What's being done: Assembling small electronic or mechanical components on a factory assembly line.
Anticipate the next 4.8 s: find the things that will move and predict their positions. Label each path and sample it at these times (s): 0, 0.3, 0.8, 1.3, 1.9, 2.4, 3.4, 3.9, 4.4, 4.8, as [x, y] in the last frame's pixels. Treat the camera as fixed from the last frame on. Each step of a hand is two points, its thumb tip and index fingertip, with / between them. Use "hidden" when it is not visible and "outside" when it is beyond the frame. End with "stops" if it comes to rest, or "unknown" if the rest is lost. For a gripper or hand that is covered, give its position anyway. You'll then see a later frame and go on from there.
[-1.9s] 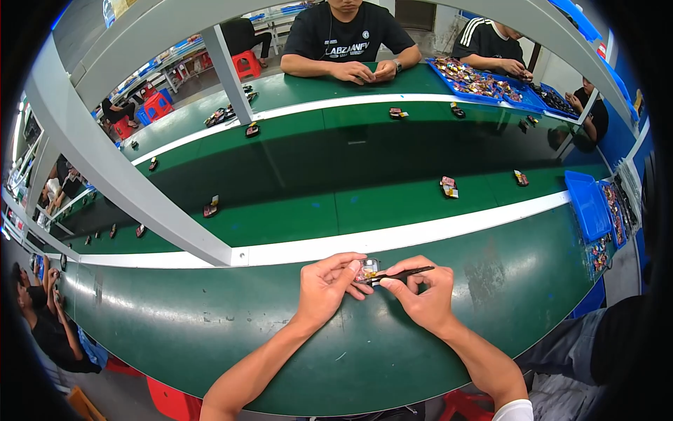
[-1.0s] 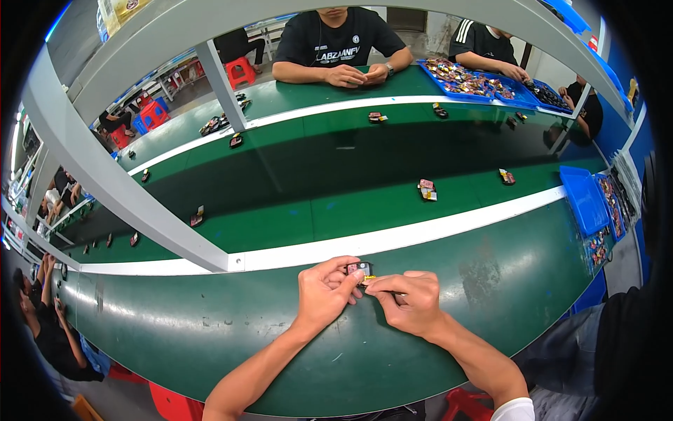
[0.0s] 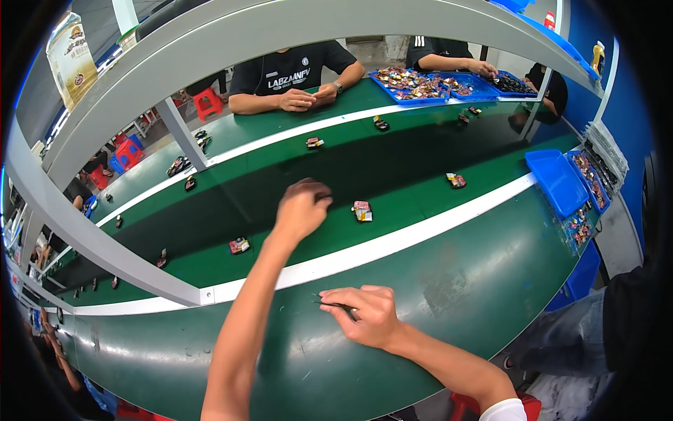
black tweezers: [336, 306] [338, 307] [338, 311] [338, 310] [350, 289] [346, 296] [353, 286] [348, 293] stops
small circuit module with battery: [362, 210] [359, 215] [353, 222] [353, 227] [294, 299] stops
left hand: [323, 200]/[322, 193] [354, 203]/[353, 201] [348, 212]/[342, 214] [342, 219]/[337, 221] [299, 284]/[302, 281] [304, 292]/[307, 286] [301, 293]/[309, 277] [299, 293]/[311, 282] stops
right hand: [327, 304]/[327, 302] [328, 305]/[327, 301] [329, 309]/[329, 304] [329, 309]/[330, 306] [337, 296]/[342, 288] [334, 302]/[339, 293] [342, 295]/[346, 284] [335, 300]/[339, 293] [332, 302]/[335, 296] [331, 302]/[334, 296]

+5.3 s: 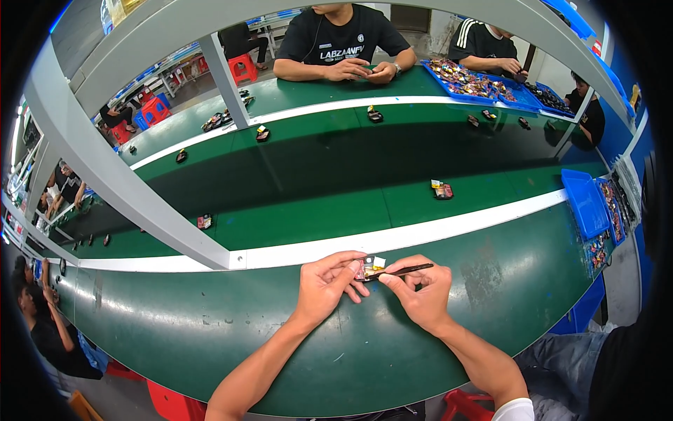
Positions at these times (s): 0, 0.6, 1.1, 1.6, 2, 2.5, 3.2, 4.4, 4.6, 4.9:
small circuit module with battery: [369, 268] [368, 268] [370, 270] [295, 205] [247, 216] stops
small circuit module with battery: [442, 189] [442, 189] [442, 189] [442, 189] [442, 189] [424, 196] [412, 200] [330, 286] [325, 285] [318, 291]
left hand: [356, 264]/[365, 255] [354, 263]/[364, 255] [361, 266]/[366, 259] [291, 204]/[296, 203] [352, 194]/[343, 201] [412, 208]/[384, 194] [388, 198]/[371, 207] [356, 268]/[357, 265] [357, 269]/[357, 266] [360, 273]/[358, 268]
right hand: [384, 275]/[390, 269] [383, 279]/[389, 277] [381, 283]/[382, 282] [390, 270]/[395, 266] [387, 273]/[392, 267] [389, 270]/[395, 264] [387, 272]/[392, 265] [386, 279]/[392, 269] stops

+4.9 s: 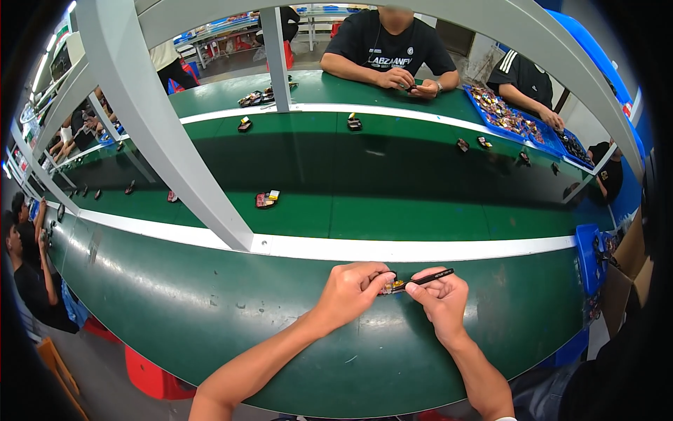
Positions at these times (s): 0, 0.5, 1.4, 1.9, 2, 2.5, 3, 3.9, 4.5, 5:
black tweezers: [422, 280] [421, 281] [425, 291] [423, 293] [423, 293] [420, 295] [416, 298] [414, 306] [419, 293] [411, 286]
small circuit module with battery: [391, 284] [391, 287] [390, 285] [389, 286] [389, 286] [389, 290] [387, 286] [388, 287] [369, 258] [330, 213]
left hand: [389, 275]/[387, 270] [390, 278]/[389, 270] [384, 279]/[395, 272] [383, 280]/[394, 273] [383, 280]/[394, 273] [385, 283]/[393, 277] [382, 279]/[391, 273] [382, 280]/[387, 276] [360, 249]/[362, 247] [336, 233]/[337, 225]
right hand: [410, 287]/[416, 279] [409, 289]/[414, 281] [406, 294]/[414, 291] [404, 295]/[410, 292] [403, 295]/[410, 292] [403, 296]/[410, 291] [401, 298]/[408, 291] [399, 300]/[402, 302] [406, 290]/[412, 291] [400, 286]/[407, 280]

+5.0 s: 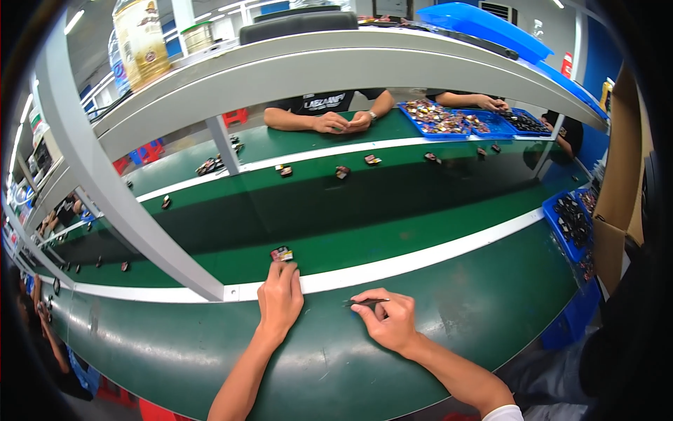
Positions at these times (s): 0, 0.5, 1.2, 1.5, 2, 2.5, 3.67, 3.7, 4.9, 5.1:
black tweezers: [367, 302] [367, 298] [364, 306] [363, 303] [369, 297] [373, 298] [363, 322] stops
small circuit module with battery: [282, 255] [258, 260] stops
small circuit module with battery: [342, 172] [342, 172] [329, 176] [333, 191] [314, 287] [307, 327] [300, 327] [301, 327] [307, 330] [308, 329]
left hand: [293, 270]/[293, 264] [309, 279]/[308, 279] [336, 182]/[317, 179] [333, 197]/[320, 189] [316, 300]/[320, 280] [317, 328]/[318, 314] [316, 331]/[322, 324] [316, 330]/[322, 324] [323, 330]/[328, 324] [322, 330]/[328, 325]
right hand: [357, 304]/[360, 298] [358, 303]/[363, 300] [354, 309]/[358, 301] [354, 307]/[361, 307] [360, 302]/[368, 302] [364, 302]/[369, 295] [355, 329]/[358, 322] stops

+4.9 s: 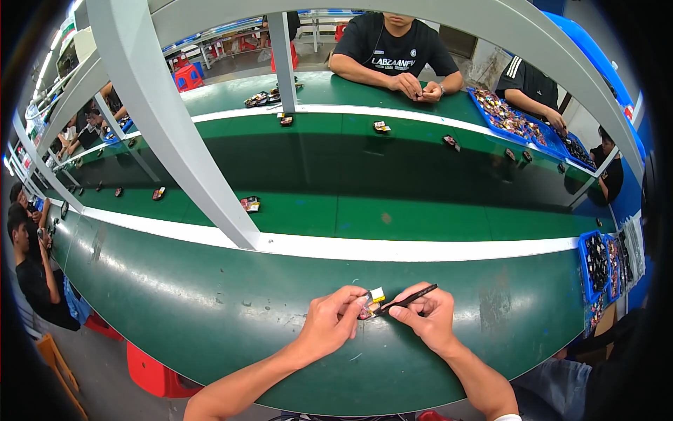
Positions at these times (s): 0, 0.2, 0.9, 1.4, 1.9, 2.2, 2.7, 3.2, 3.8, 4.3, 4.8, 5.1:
black tweezers: [406, 300] [407, 299] [408, 299] [410, 301] [415, 296] [414, 298] [410, 302] [409, 302] [407, 303] [406, 310] [403, 321] [400, 323]
right hand: [393, 310]/[398, 300] [394, 309]/[399, 300] [395, 305]/[400, 297] [395, 308]/[401, 301] [400, 301]/[406, 294] [399, 304]/[405, 296] [395, 308]/[402, 301] [394, 310]/[399, 303] [393, 311]/[398, 303] [390, 316]/[396, 308] [389, 322]/[391, 321] [388, 322]/[389, 323]

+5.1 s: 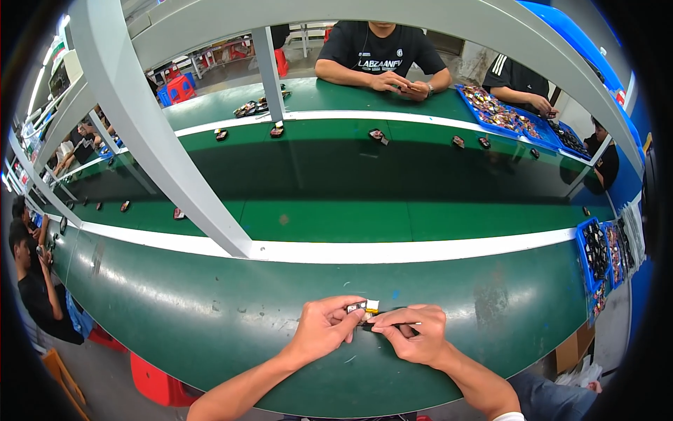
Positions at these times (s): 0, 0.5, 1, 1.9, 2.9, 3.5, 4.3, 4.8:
black tweezers: [392, 324] [392, 320] [397, 306] [393, 291] [386, 299] stops
small circuit module with battery: [364, 312] [370, 312] [396, 298] [290, 197] stops
left hand: [361, 313]/[365, 302] [364, 309]/[366, 300] [362, 287]/[363, 280] [378, 303]/[378, 290] [370, 302]/[371, 292] stops
right hand: [380, 324]/[380, 324] [381, 320]/[383, 321] [388, 308]/[392, 307] [390, 293]/[396, 284] [380, 306]/[381, 301] stops

